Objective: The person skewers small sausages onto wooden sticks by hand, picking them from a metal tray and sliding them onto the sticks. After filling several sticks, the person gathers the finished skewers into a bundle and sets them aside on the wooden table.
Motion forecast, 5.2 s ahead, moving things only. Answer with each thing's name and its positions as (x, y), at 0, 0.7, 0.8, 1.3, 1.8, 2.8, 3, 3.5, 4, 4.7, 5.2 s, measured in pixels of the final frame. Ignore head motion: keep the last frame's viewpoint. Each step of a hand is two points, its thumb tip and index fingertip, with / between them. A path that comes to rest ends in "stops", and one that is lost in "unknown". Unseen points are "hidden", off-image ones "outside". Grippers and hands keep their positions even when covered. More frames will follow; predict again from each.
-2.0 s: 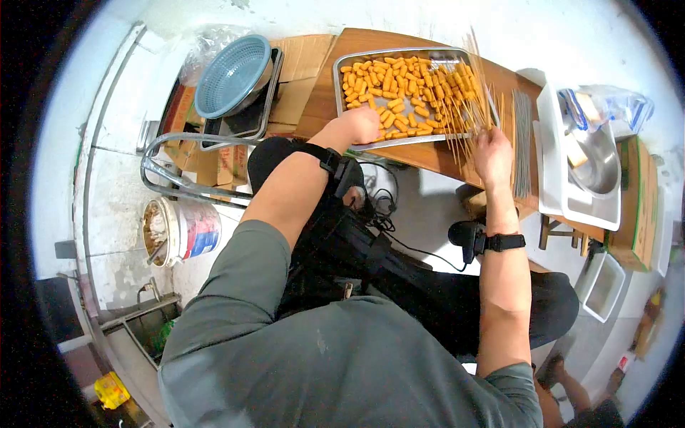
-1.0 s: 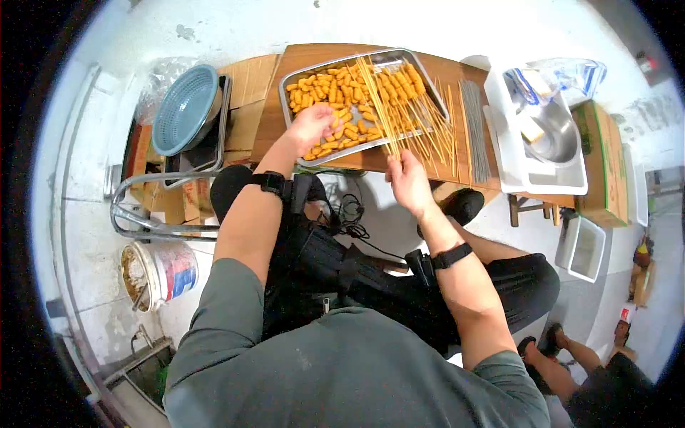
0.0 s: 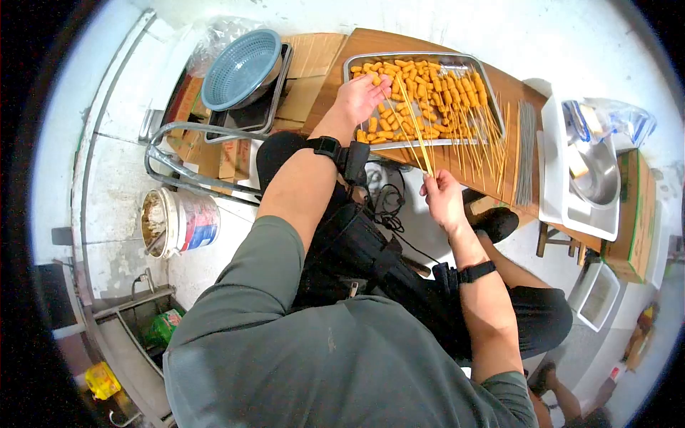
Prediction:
bunch of wooden skewer sticks: (415, 126) (416, 126) (416, 126) (430, 118) (436, 120) (422, 122) (422, 122) (416, 123) (418, 123) (423, 121) (428, 118)
small orange sausage: (376, 79) (384, 85) (388, 88) (415, 108) (420, 109) (406, 113) (405, 113) (398, 114) (401, 114) (406, 112) (409, 107)
small orange sausage: hidden hidden hidden hidden hidden (381, 80) (380, 79) (377, 77) (382, 75) (394, 84) (400, 84)
left hand: (372, 71)/(377, 72) (380, 77)/(386, 77) (385, 81)/(389, 81) (412, 107)/(414, 110) (381, 139)/(376, 127) (376, 74)/(382, 75) (378, 75)/(384, 75) (370, 72)/(380, 71) (376, 70)/(384, 70) (390, 77)/(398, 77) (395, 75)/(405, 77)
right hand: (427, 173)/(425, 181) (425, 172)/(424, 180) (425, 172)/(424, 180) (435, 164)/(435, 171) (438, 162)/(438, 171) (429, 169)/(429, 176) (430, 169)/(429, 176) (427, 170)/(429, 174) (429, 168)/(430, 177) (430, 168)/(431, 174) (433, 165)/(433, 171)

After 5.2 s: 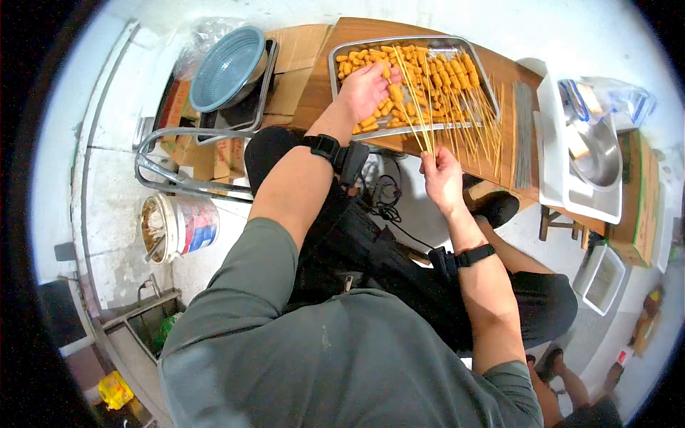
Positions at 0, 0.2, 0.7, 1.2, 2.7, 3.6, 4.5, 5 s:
bunch of wooden skewer sticks: (416, 103) (418, 101) (424, 97) (446, 80) (406, 113) (410, 112) (429, 103) (410, 113)
left hand: (380, 61)/(390, 62) (387, 66)/(398, 68) (395, 87)/(393, 94) (380, 122)/(374, 114) (350, 56)/(357, 58) (367, 64)/(375, 65) (384, 114)/(378, 108) (353, 57)/(362, 59)
right hand: (425, 151)/(426, 157) (424, 149)/(424, 157) (434, 142)/(434, 151) (459, 124)/(463, 129) (414, 157)/(415, 164) (415, 155)/(415, 160) (428, 148)/(429, 156) (418, 155)/(418, 162)

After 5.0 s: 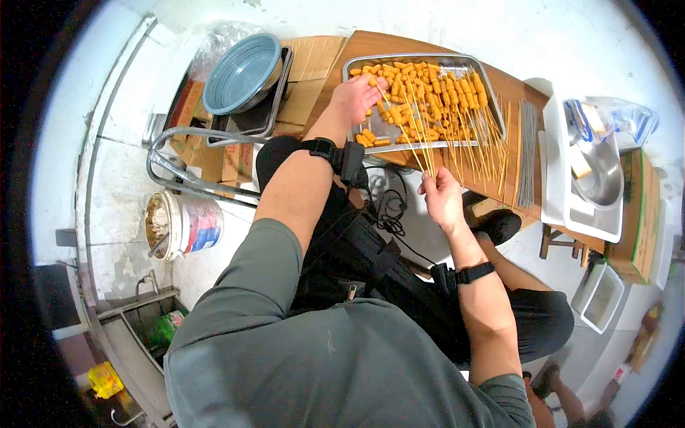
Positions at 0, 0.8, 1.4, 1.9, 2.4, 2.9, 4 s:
bunch of wooden skewer sticks: (420, 129) (420, 129) (425, 128) (433, 124) (437, 125) (441, 122) (426, 121)
left hand: (368, 72)/(375, 74) (371, 78)/(372, 79) (382, 79)/(386, 83) (392, 88)/(393, 91) (277, 73)/(281, 78) (243, 102)/(241, 100) (364, 59)/(373, 60)
right hand: (425, 171)/(425, 178) (425, 172)/(422, 179) (427, 171)/(425, 178) (429, 169)/(428, 175) (433, 163)/(434, 170) (443, 160)/(442, 169) (431, 168)/(430, 176)

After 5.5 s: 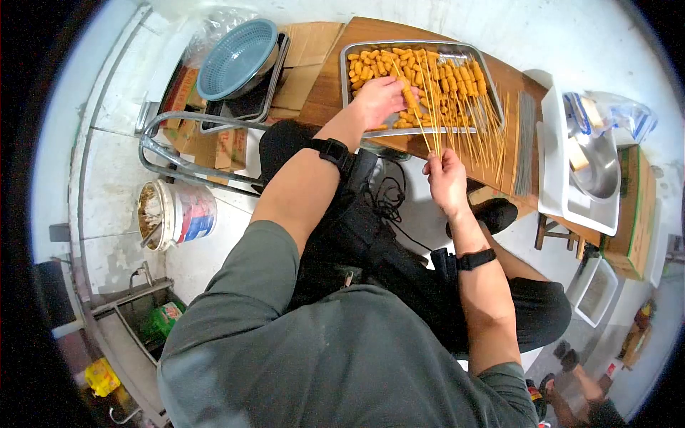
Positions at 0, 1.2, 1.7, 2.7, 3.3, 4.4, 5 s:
bunch of wooden skewer sticks: (432, 108) (429, 111) (420, 115) (421, 115) (444, 108) (423, 115) (426, 115)
wooden skewer with sausages: (413, 105) (405, 108) (395, 111) (401, 110) (429, 107) (402, 113) (405, 112)
left hand: (403, 79)/(410, 83) (377, 64)/(382, 65) (369, 56)/(373, 58) (386, 66)/(392, 69) (398, 113)/(381, 111) (372, 59)/(378, 61) (377, 59)/(384, 60)

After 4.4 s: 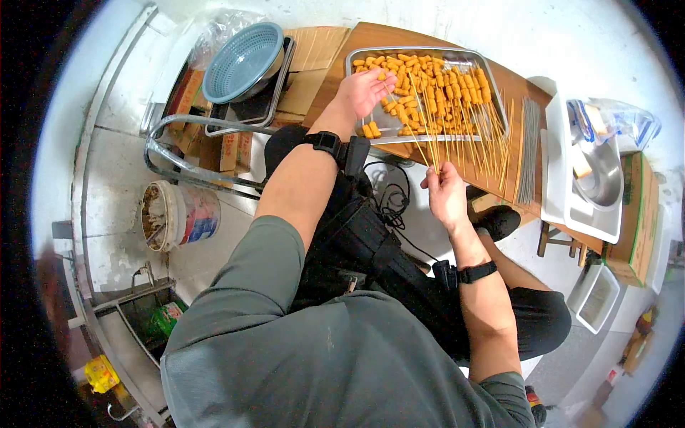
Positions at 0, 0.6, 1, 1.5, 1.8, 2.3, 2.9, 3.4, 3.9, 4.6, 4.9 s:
bunch of wooden skewer sticks: (427, 123) (430, 123) (434, 118) (449, 112) (481, 100) (456, 109) (432, 125) (431, 126) (429, 126) (444, 119) (447, 119)
wooden skewer with sausages: (407, 121) (410, 119) (415, 119) (433, 112) (445, 125) (445, 125) (445, 125) (445, 125) (445, 125) hidden hidden
wooden skewer with sausages: hidden hidden hidden hidden hidden hidden (406, 119) (404, 120) (406, 121) (429, 116) (431, 116)
left hand: (377, 66)/(383, 68) (382, 66)/(389, 67) (403, 84)/(410, 87) (412, 98)/(412, 101) (418, 132)/(406, 124) (407, 124)/(399, 129) (380, 72)/(386, 73) (373, 67)/(379, 68) (375, 67)/(381, 69) (409, 104)/(407, 107) (375, 128)/(378, 126)
right hand: (431, 167)/(432, 172) (432, 165)/(433, 173) (432, 163)/(433, 171) (446, 154)/(446, 161) (480, 132)/(485, 132) (455, 150)/(454, 153) (428, 167)/(429, 172) (428, 168)/(428, 174) (429, 167)/(429, 173) (439, 159)/(440, 165) (442, 158)/(443, 162)

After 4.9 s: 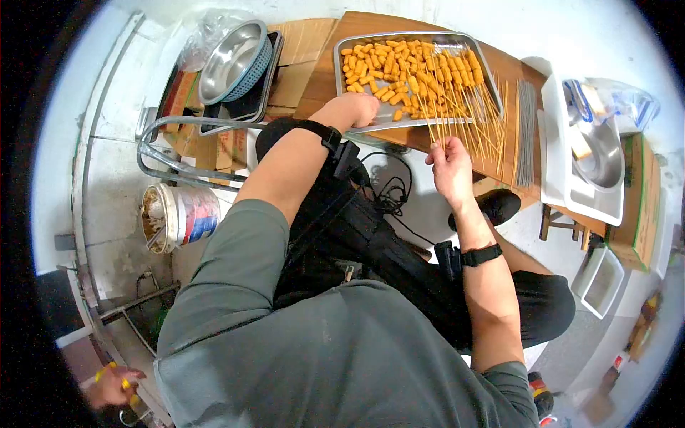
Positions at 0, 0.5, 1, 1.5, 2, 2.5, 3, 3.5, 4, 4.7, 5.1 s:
bunch of wooden skewer sticks: (438, 102) (421, 106) (419, 108) (420, 107) (421, 107) (430, 100) (469, 80) (454, 93) (424, 103) (419, 107) (419, 108)
wooden skewer with sausages: (421, 100) (399, 103) (394, 105) (396, 104) (399, 105) (412, 101) (437, 110) (437, 110) hidden hidden hidden
small orange sausage: hidden hidden hidden hidden hidden hidden hidden (389, 81) (375, 63) (366, 56) (371, 58)
left hand: (366, 116)/(369, 113) (368, 51)/(378, 52) (360, 47)/(366, 48) (361, 45)/(368, 47) (374, 55)/(381, 55) (399, 70)/(405, 71) (371, 101)/(369, 95) (391, 76)/(388, 82) (371, 55)/(378, 56) (358, 46)/(369, 47) (365, 49)/(376, 50)
right hand: (435, 142)/(436, 146) (423, 147)/(425, 154) (422, 150)/(423, 156) (422, 149)/(423, 156) (421, 148)/(422, 156) (427, 142)/(429, 150) (471, 120)/(476, 124) (451, 132)/(449, 136) (424, 146)/(423, 146) (422, 146)/(421, 154) (422, 147)/(420, 153)

